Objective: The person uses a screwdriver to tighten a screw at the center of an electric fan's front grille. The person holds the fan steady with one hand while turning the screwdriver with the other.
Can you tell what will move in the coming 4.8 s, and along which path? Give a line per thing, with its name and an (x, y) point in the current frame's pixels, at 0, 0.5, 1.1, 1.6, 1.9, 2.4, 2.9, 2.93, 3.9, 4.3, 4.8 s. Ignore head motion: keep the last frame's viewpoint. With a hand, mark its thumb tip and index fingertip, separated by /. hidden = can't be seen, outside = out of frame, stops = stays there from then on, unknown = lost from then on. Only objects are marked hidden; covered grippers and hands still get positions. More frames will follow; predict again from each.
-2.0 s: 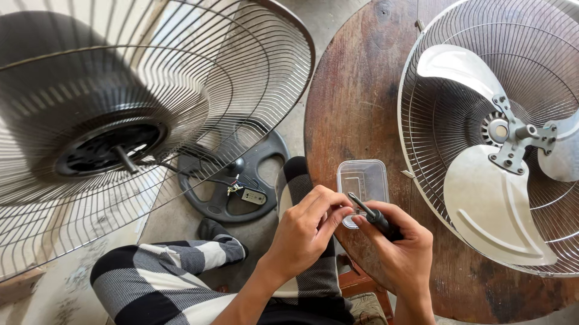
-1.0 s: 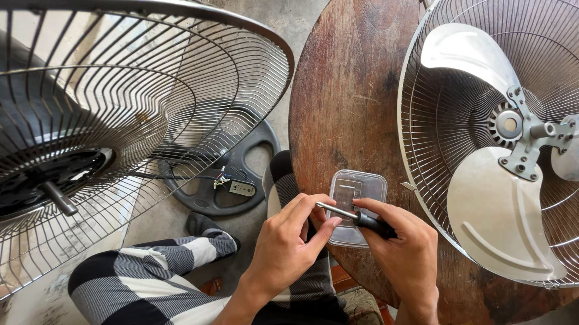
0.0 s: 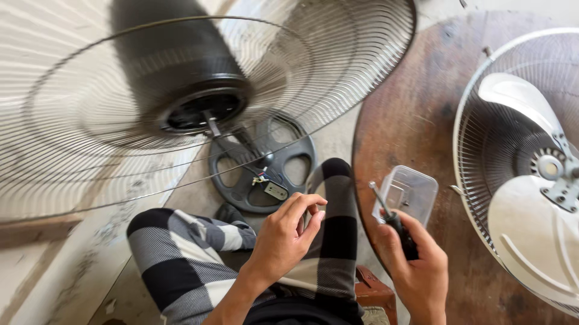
black-handled screwdriver: (393, 221) (307, 212) (286, 180) (290, 153) (290, 153) (274, 167) (261, 166) (261, 167) (252, 173) (253, 170) (256, 170)
rear wire fan grille: (201, 99) (201, 99) (201, 99) (201, 99) (201, 99) (222, 105) (222, 106) (221, 107) (230, 111) (236, 109) (238, 110)
small metal screw: (372, 185) (288, 173) (266, 144) (268, 116) (269, 116) (254, 138) (241, 137) (241, 138) hidden hidden hidden
left hand: (322, 214)/(322, 203) (252, 215)/(245, 200) (241, 175)/(229, 144) (240, 167)/(236, 139) (239, 166)/(237, 140) (227, 174)/(211, 151) (221, 169)/(204, 150) (219, 168)/(203, 149) (229, 164)/(235, 159) (239, 153)/(244, 151) (245, 149)/(248, 156)
right hand: (384, 228)/(389, 212) (298, 223)/(306, 205) (280, 195)/(285, 174) (284, 164)/(291, 148) (284, 165)/(290, 148) (270, 177)/(276, 162) (256, 174)/(258, 166) (256, 175)/(258, 166) (257, 173)/(243, 176) (251, 174)/(243, 175) (253, 177)/(248, 173)

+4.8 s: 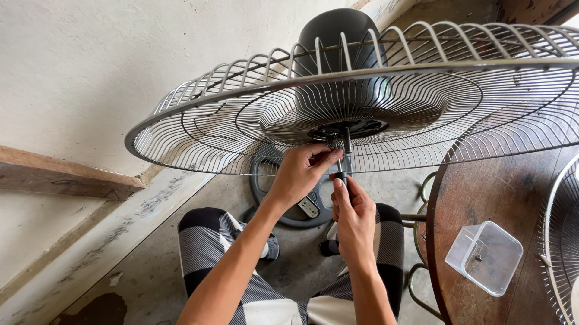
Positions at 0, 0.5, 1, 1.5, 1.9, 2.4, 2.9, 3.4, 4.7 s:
rear wire fan grille: (348, 116) (349, 118) (347, 114) (350, 107) (345, 106) (349, 107) stops
left hand: (341, 154)/(334, 161) (311, 146)/(289, 152) (302, 142)/(314, 136) (305, 127)/(332, 131) (311, 134)/(333, 127) (323, 130)/(345, 124) (326, 128)/(345, 119) stops
right hand: (338, 182)/(329, 177) (338, 183)/(332, 176) (334, 181)/(333, 172) (338, 178)/(338, 167) (334, 178)/(333, 167) (336, 179)/(336, 167) (336, 177)/(340, 165) (337, 177)/(343, 166) (344, 176)/(332, 169)

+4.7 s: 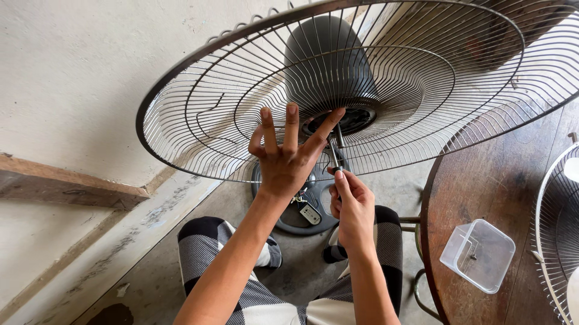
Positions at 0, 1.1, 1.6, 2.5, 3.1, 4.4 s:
right hand: (340, 174)/(329, 169) (334, 178)/(343, 165) (333, 178)/(345, 163) (338, 174)/(325, 172) (334, 176)/(328, 169) (330, 179)/(340, 164)

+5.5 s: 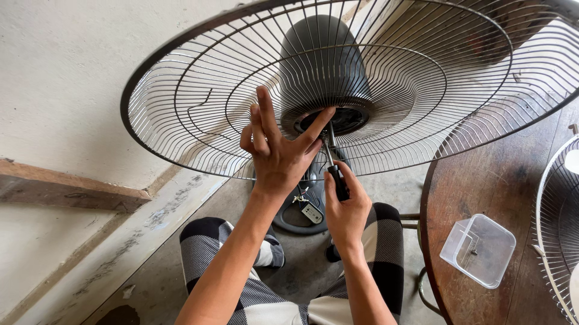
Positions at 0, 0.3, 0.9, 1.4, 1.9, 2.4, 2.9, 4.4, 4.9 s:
right hand: (328, 176)/(337, 160) (332, 172)/(328, 169) (329, 172)/(315, 175) (326, 173)/(317, 175) (324, 177)/(322, 176) (326, 177)/(325, 175) (324, 176)/(326, 172) stops

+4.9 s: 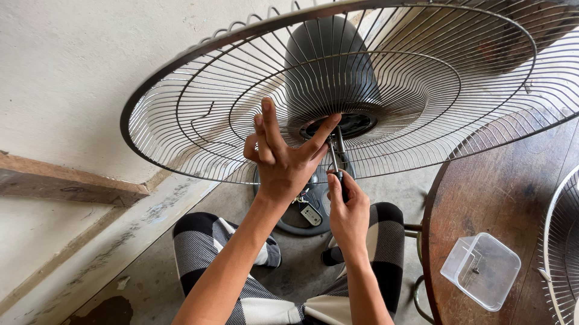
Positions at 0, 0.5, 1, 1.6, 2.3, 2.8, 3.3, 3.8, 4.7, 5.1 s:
black-handled screwdriver: (337, 175) (337, 176) (337, 176) (336, 179) (331, 178) (330, 179) (332, 204) (331, 180) stops
rear wire fan grille: (339, 107) (339, 107) (339, 108) (337, 113) (338, 130) (335, 128) (336, 128) (336, 109) (335, 117) (334, 120)
left hand: (327, 140)/(332, 122) (326, 141)/(332, 122) (328, 140)/(332, 122) (307, 137)/(330, 120) (312, 168)/(303, 162) (314, 166)/(315, 160) (345, 147)/(367, 130) (304, 113)/(341, 106) (315, 134)/(327, 117) (311, 162)/(300, 157)
right hand: (331, 177)/(326, 173) (331, 177)/(329, 175) (331, 179)/(331, 177) (343, 181)/(328, 178) (333, 187)/(329, 173) stops

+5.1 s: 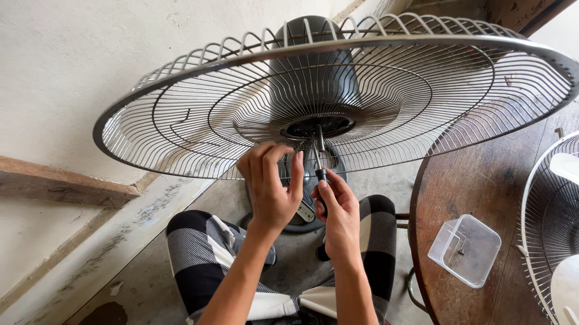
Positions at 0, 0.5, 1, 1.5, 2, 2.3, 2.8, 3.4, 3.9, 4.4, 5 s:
rear wire fan grille: (320, 113) (322, 115) (321, 119) (321, 119) (321, 119) (321, 119) (321, 119) (324, 129) (324, 130) (324, 126) (324, 126)
left hand: (300, 155)/(289, 151) (311, 159)/(310, 160) (314, 151)/(317, 161) (314, 154)/(317, 157) (317, 169)/(317, 168) (318, 171)/(319, 171) (316, 169)/(320, 170) (296, 145)/(298, 155) (300, 142)/(307, 158) (320, 173)/(318, 171) (318, 170)/(321, 170)
right hand: (323, 183)/(320, 168) (321, 184)/(319, 169) (319, 185)/(321, 168) (328, 187)/(312, 183) (326, 191)/(308, 187) (325, 190)/(310, 186) (321, 190)/(312, 183) (320, 190)/(311, 184) (319, 191)/(312, 184) stops

